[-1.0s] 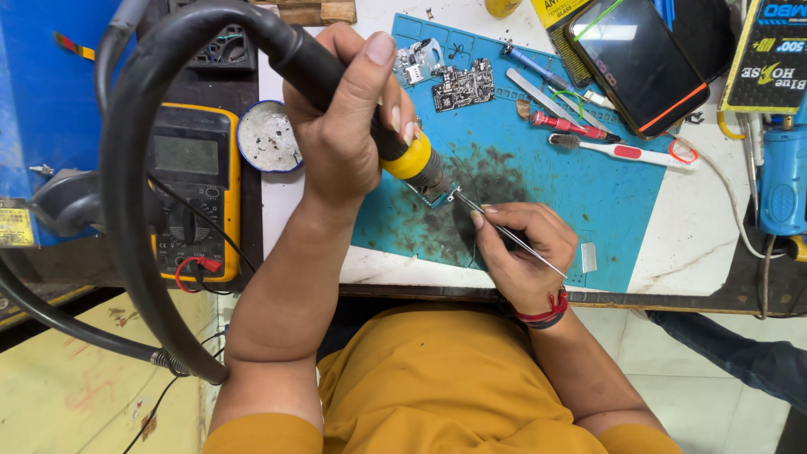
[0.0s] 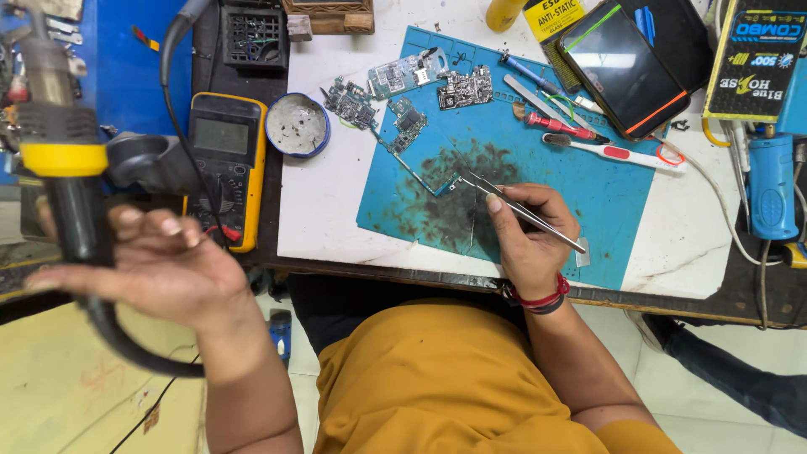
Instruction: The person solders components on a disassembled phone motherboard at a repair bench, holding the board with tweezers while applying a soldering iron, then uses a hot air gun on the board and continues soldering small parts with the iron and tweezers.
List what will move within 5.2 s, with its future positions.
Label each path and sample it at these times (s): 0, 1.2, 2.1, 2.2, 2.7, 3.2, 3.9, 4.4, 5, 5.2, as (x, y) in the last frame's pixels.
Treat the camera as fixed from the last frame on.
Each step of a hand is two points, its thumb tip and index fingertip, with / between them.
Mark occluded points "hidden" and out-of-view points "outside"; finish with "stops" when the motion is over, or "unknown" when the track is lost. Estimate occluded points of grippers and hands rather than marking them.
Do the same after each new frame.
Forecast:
hot air gun with yellow collar: (64, 159) (133, 163) stops
metal tweezers: (521, 211) (476, 249) (280, 401) (246, 400) (375, 291) (338, 296) (317, 320) (319, 328) (323, 340) (324, 345)
black and grey soldering iron: (193, 9) (193, 9) (189, 26) (189, 27) (490, 130) (455, 207) (395, 232) (282, 298) (700, 216) (633, 208)
left hand: (43, 291)/(56, 204) (432, 257)/(453, 226) (305, 382)/(286, 368) (255, 394)/(234, 381) (381, 302)/(391, 302) (363, 306)/(366, 297) (342, 329)/(344, 329) (287, 369)/(287, 363) (331, 375)/(328, 368) (359, 320)/(356, 312)
right hand: (494, 201)/(510, 192) (447, 244)/(467, 229) unknown

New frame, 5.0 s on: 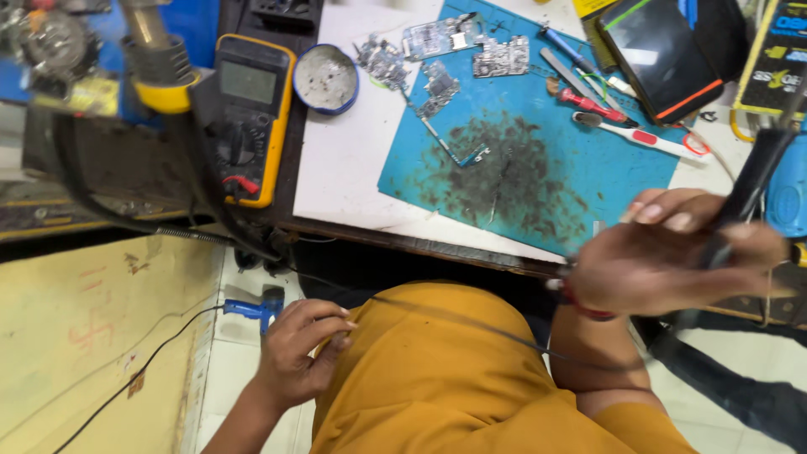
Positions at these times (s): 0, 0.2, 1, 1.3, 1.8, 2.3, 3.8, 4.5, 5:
metal tweezers: (347, 292) (350, 295) (423, 144) (418, 145) (424, 147) stops
black and grey soldering iron: (754, 177) (673, 178) (545, 191) (541, 190) (538, 187) (538, 187) (542, 182) (536, 195) (538, 194)
left hand: (345, 334)/(343, 326) (386, 274)/(383, 265) (453, 144)/(447, 139) stops
right hand: (713, 290)/(717, 227) (674, 201)/(686, 165) (514, 172)/(523, 171) (513, 175)/(522, 176) (506, 172)/(515, 171) (506, 173)/(515, 171) (510, 169)/(522, 159) (502, 175)/(509, 171) (501, 174)/(509, 169)

